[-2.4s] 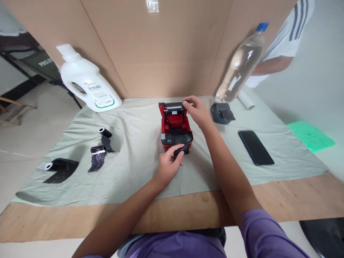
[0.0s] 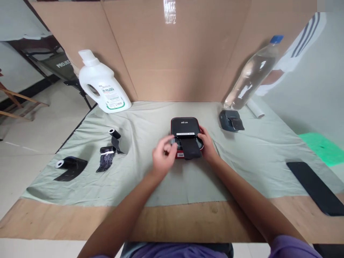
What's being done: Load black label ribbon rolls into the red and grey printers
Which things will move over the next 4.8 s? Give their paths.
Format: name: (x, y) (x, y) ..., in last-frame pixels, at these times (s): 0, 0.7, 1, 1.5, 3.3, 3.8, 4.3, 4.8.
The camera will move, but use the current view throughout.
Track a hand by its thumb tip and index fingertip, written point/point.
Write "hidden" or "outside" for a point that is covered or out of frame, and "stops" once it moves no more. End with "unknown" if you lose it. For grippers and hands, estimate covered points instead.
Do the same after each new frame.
red label printer with black lid: (185, 135) (186, 136) (187, 136) hidden (112, 118) stops
small grey label printer: (231, 120) (231, 120) (231, 120) (231, 120) (231, 120) (229, 121) (206, 130) (181, 144)
black label ribbon roll: (190, 148) (190, 148) (190, 148) hidden (102, 124) stops
black label ribbon roll: (115, 135) (115, 135) (115, 135) (115, 138) (118, 148) stops
black label ribbon roll: (238, 125) (238, 125) (238, 125) (238, 125) (238, 125) (226, 132) (214, 139) (181, 155)
left hand: (177, 144)/(175, 137) (174, 135)/(172, 133) (163, 131)/(166, 133) (115, 136)/(115, 132) (85, 115)/(90, 113) (187, 182)/(192, 165) (187, 184)/(192, 166) (186, 183)/(191, 167)

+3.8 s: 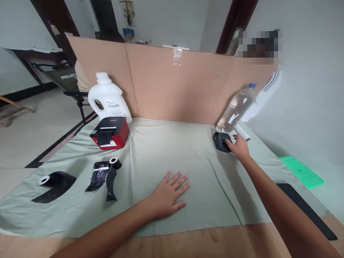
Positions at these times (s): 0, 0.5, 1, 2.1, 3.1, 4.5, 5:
small grey label printer: (222, 142) (202, 150) (179, 162) (180, 161) (180, 161) (180, 159) (180, 157)
black label ribbon roll: (220, 151) (210, 158) (179, 174) (186, 165) stops
left hand: (186, 204)/(191, 185) (186, 206)/(190, 186) (185, 205)/(189, 187) (170, 158)/(171, 158) (173, 158)/(171, 159) (175, 149)/(177, 142) (179, 146)/(176, 147)
right hand: (225, 139)/(231, 136) (196, 146)/(202, 139) (170, 157)/(178, 148) (189, 153)/(186, 145) (188, 154)/(188, 144) stops

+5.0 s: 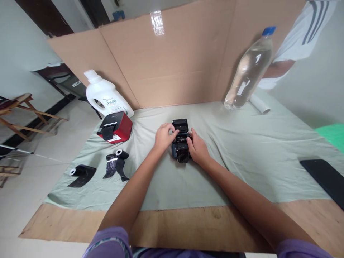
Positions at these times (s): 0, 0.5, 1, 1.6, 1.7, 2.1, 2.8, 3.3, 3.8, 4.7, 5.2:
black label ribbon roll: (121, 156) (121, 156) (121, 156) (121, 156) (121, 156) (121, 156) (121, 156) (158, 141) (171, 124) (176, 127) (180, 139)
black label ribbon roll: (182, 145) (183, 140) (95, 157) (91, 161) (92, 162) (93, 163) (95, 162) stops
left hand: (178, 131)/(175, 132) (180, 137)/(179, 135) (96, 148)/(98, 148) (95, 156)/(93, 154) (96, 158)/(94, 155) (96, 160)/(96, 155) (113, 151)/(110, 148) (158, 144)/(159, 137) (171, 129)/(173, 120) (179, 140)/(173, 126) (184, 154)/(173, 141)
right hand: (188, 137)/(189, 127) (190, 137)/(193, 129) (189, 136)/(192, 128) (189, 137)/(191, 130) (189, 137)/(191, 130) (189, 137)/(190, 130) (189, 137)/(190, 131) (176, 141)/(173, 136) (173, 124)/(174, 120) (179, 126)/(179, 126) (183, 134)/(180, 132)

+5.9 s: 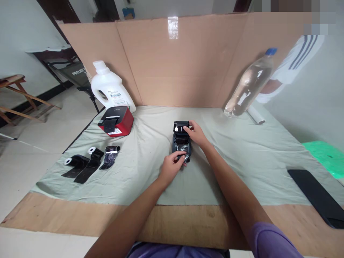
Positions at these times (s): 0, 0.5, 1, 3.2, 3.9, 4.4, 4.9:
red label printer with black lid: (117, 121) (117, 121) (117, 121) (135, 118) (186, 139) stops
small grey label printer: (182, 142) (181, 145) (183, 146) (243, 128) stops
black label ribbon roll: (110, 125) (110, 125) (110, 125) (128, 123) (191, 146) stops
black label ribbon roll: (182, 148) (182, 150) (182, 153) (250, 131) stops
left hand: (185, 156)/(186, 153) (183, 157)/(186, 154) (182, 136)/(178, 134) (125, 118)/(128, 113) (174, 142)/(171, 130) (175, 144)/(170, 130) (169, 140)/(170, 130)
right hand: (185, 127)/(184, 124) (183, 140)/(182, 133) (189, 136)/(185, 139) (134, 135)/(146, 113) (183, 156)/(197, 135) (184, 156)/(196, 135) (184, 157)/(199, 135)

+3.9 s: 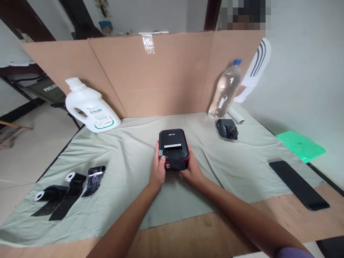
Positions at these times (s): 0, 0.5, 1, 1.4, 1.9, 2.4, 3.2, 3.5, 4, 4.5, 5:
black label ribbon roll: (176, 158) (176, 158) (176, 158) (176, 158) (176, 158) (176, 158) (172, 149) (175, 150) (120, 154) (92, 141) (93, 149)
left hand: (162, 153)/(158, 141) (163, 155)/(157, 141) (157, 152)/(157, 141) (159, 153)/(159, 141) (160, 151)/(159, 142) (156, 152)/(161, 142) (174, 148)/(175, 148) (173, 146)/(175, 145) (124, 149)/(122, 143) (95, 148)/(91, 142) (86, 150)/(77, 145)

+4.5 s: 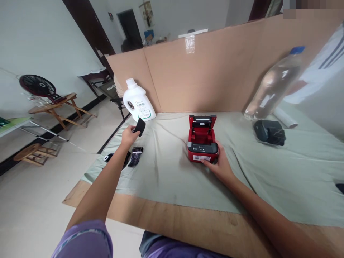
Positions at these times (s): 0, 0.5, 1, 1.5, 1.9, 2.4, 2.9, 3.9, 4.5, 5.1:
black label ribbon roll: (125, 154) (125, 154) (123, 153) (182, 134) (205, 134) (201, 139) stops
left hand: (139, 133)/(136, 128) (133, 134)/(127, 129) (127, 152)/(128, 147) (181, 134)/(173, 112) (203, 141)/(191, 119) (201, 158)/(205, 145) (197, 152)/(204, 149) (191, 139)/(191, 133) (191, 142)/(191, 133) (193, 140)/(191, 133)
right hand: (202, 160)/(213, 140) (202, 159)/(213, 140) (201, 161)/(214, 139) (191, 137)/(182, 129) (209, 137)/(205, 138) (205, 140)/(198, 140) (214, 117)/(217, 126) (214, 140)/(212, 129) stops

